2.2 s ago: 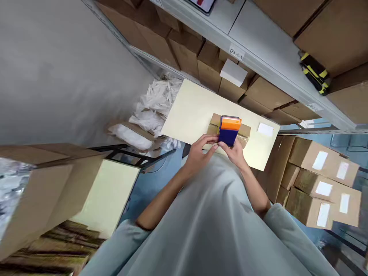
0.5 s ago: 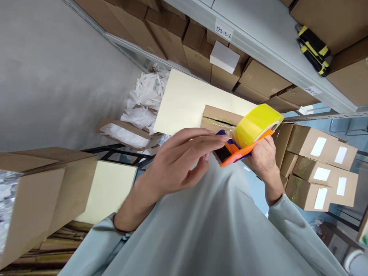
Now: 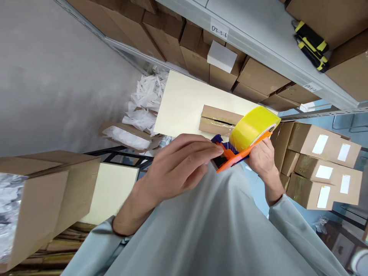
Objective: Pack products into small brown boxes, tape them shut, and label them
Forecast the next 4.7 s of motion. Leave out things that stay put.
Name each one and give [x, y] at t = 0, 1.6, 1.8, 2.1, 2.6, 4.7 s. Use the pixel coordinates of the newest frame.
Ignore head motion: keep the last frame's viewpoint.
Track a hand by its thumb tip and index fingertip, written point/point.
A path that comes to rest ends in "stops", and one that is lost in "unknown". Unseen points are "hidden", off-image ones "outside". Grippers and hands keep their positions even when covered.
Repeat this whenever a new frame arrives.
orange and blue tape dispenser with yellow tape roll: [247, 140] [240, 145] [238, 143] [232, 145] [217, 144] [238, 128]
left hand: [209, 158]/[226, 154] [201, 160]/[215, 163] [198, 157]/[211, 160] [197, 149]/[202, 152] [196, 138]/[190, 116] [212, 115]/[209, 118]
right hand: [243, 147]/[242, 153] [235, 149]/[234, 153] [231, 148]/[232, 152] [231, 153]/[226, 154] [217, 159]/[225, 157] [235, 133]/[239, 129]

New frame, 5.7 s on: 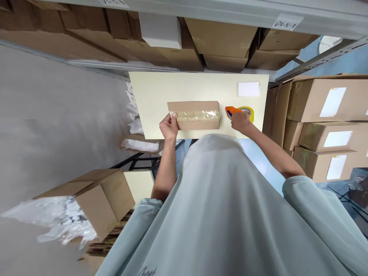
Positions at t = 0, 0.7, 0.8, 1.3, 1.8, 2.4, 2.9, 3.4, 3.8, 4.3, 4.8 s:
orange and blue tape dispenser with yellow tape roll: [240, 113] outside outside outside outside outside outside outside outside [102, 16] [119, 110]
small brown cardboard box: [194, 115] [160, 122] [160, 122] [160, 122] [176, 116] [180, 116] [172, 94] [160, 107] stops
left hand: [175, 111]/[177, 117] [108, 14]/outside outside [129, 80]/[130, 66] [161, 119]/[160, 114] [161, 114]/[162, 115] [147, 109]/[148, 103] [129, 103]/[134, 91] [46, 11]/outside [88, 92]/[74, 72] [116, 137]/[110, 128]
right hand: [229, 124]/[230, 122] [137, 11]/outside outside outside [192, 120]/[206, 111] [197, 111]/[205, 107] [201, 117]/[200, 116] [184, 94]/[184, 79] outside [68, 43]/[107, 34] [100, 134]/[130, 120]

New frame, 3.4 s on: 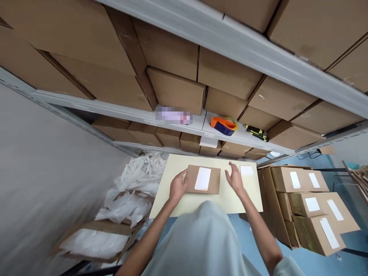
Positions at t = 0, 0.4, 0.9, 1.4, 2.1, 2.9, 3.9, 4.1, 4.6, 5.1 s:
orange and blue tape dispenser with yellow tape roll: [224, 125] [222, 125] [226, 147] [231, 174] [262, 196] [254, 209] [234, 189] [234, 190] [230, 198] [247, 183]
small brown cardboard box: [203, 179] [203, 179] [203, 179] [203, 179] [203, 179] [203, 179] [203, 179] [203, 179] [209, 174] [211, 174]
left hand: [187, 176]/[191, 169] [214, 146]/[219, 140] [207, 168]/[208, 160] [221, 188]/[225, 182] [273, 208]/[267, 195] [234, 223]/[234, 222] [210, 189]/[207, 188] [210, 190]/[205, 188] [218, 183]/[207, 181] [217, 185]/[208, 184]
right hand: [227, 170]/[226, 163] [223, 133]/[226, 126] [218, 153]/[219, 150] [226, 184]/[221, 181] [262, 211]/[260, 204] [258, 221]/[259, 217] [233, 197]/[233, 193] [233, 198]/[234, 195] [230, 206]/[230, 204] [248, 190]/[248, 188]

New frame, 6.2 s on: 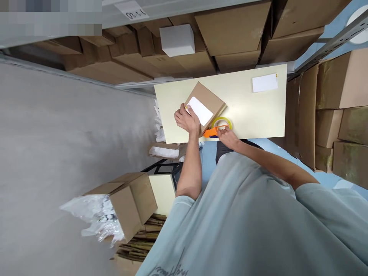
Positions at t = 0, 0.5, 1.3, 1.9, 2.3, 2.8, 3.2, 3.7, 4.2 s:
orange and blue tape dispenser with yellow tape roll: [219, 129] [249, 125] [225, 125] [248, 131] [241, 106] [227, 128] [225, 131] [228, 135] [228, 129]
small brown cardboard box: [202, 108] [203, 109] [193, 115] [192, 114] [194, 115] [195, 120] [197, 123] stops
left hand: [187, 106]/[183, 104] [188, 105]/[184, 103] [200, 104]/[199, 102] [222, 119]/[217, 116] [223, 123]/[218, 119] [215, 127]/[213, 124] [215, 112]/[214, 105] [215, 115]/[216, 108] [215, 109]/[215, 104]
right hand: [223, 134]/[219, 131] [253, 129]/[250, 128] [231, 128]/[228, 127] [251, 136]/[248, 133] [245, 112]/[243, 111] [232, 133]/[229, 130] [230, 134]/[225, 130] [234, 136]/[227, 133] [234, 130]/[227, 128]

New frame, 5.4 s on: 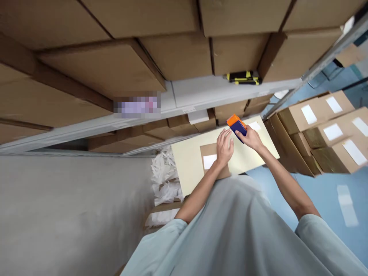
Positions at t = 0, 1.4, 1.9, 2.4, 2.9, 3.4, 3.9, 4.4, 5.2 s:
orange and blue tape dispenser with yellow tape roll: [237, 126] hidden hidden hidden [200, 90] stops
small brown cardboard box: [214, 161] [215, 159] [217, 159] [221, 159] [229, 150] [229, 152] [231, 143] [228, 146] [229, 143]
left hand: [231, 138]/[233, 131] [218, 171]/[213, 175] [225, 171]/[216, 175] [216, 138]/[210, 145] [217, 150]/[212, 154] [221, 152]/[218, 153] [219, 160]/[216, 149] [229, 154]/[216, 148] [246, 130]/[246, 130]
right hand: [237, 131]/[241, 128] [237, 168]/[235, 169] [229, 151]/[226, 154] [233, 153]/[229, 160] [239, 147]/[241, 143] [239, 147]/[240, 145] [246, 155]/[245, 149] [250, 148]/[245, 145] [256, 126]/[254, 125]

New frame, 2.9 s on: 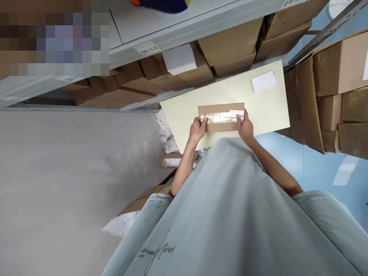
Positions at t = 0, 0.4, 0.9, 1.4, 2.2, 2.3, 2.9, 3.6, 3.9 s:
small brown cardboard box: [222, 117] [222, 119] [226, 109] [222, 111] [223, 108] stops
white label with yellow corner mark: [264, 81] [264, 81] [264, 81] [264, 81] [264, 81] [264, 81] [264, 77] [281, 72] [284, 72]
left hand: [206, 116]/[203, 119] [212, 119]/[209, 119] [210, 128]/[206, 115] [222, 122]/[207, 113] [253, 89]/[254, 88] [252, 88]/[253, 87] [252, 82]/[254, 83] [270, 85]/[270, 74] [267, 85]/[271, 73]
right hand: [236, 115]/[241, 108] [235, 115]/[239, 112] [243, 126]/[244, 117] [252, 117]/[247, 112] [269, 83]/[268, 81] [270, 84]/[268, 82] [274, 79]/[272, 79] [290, 62]/[284, 70] [294, 61]/[288, 69]

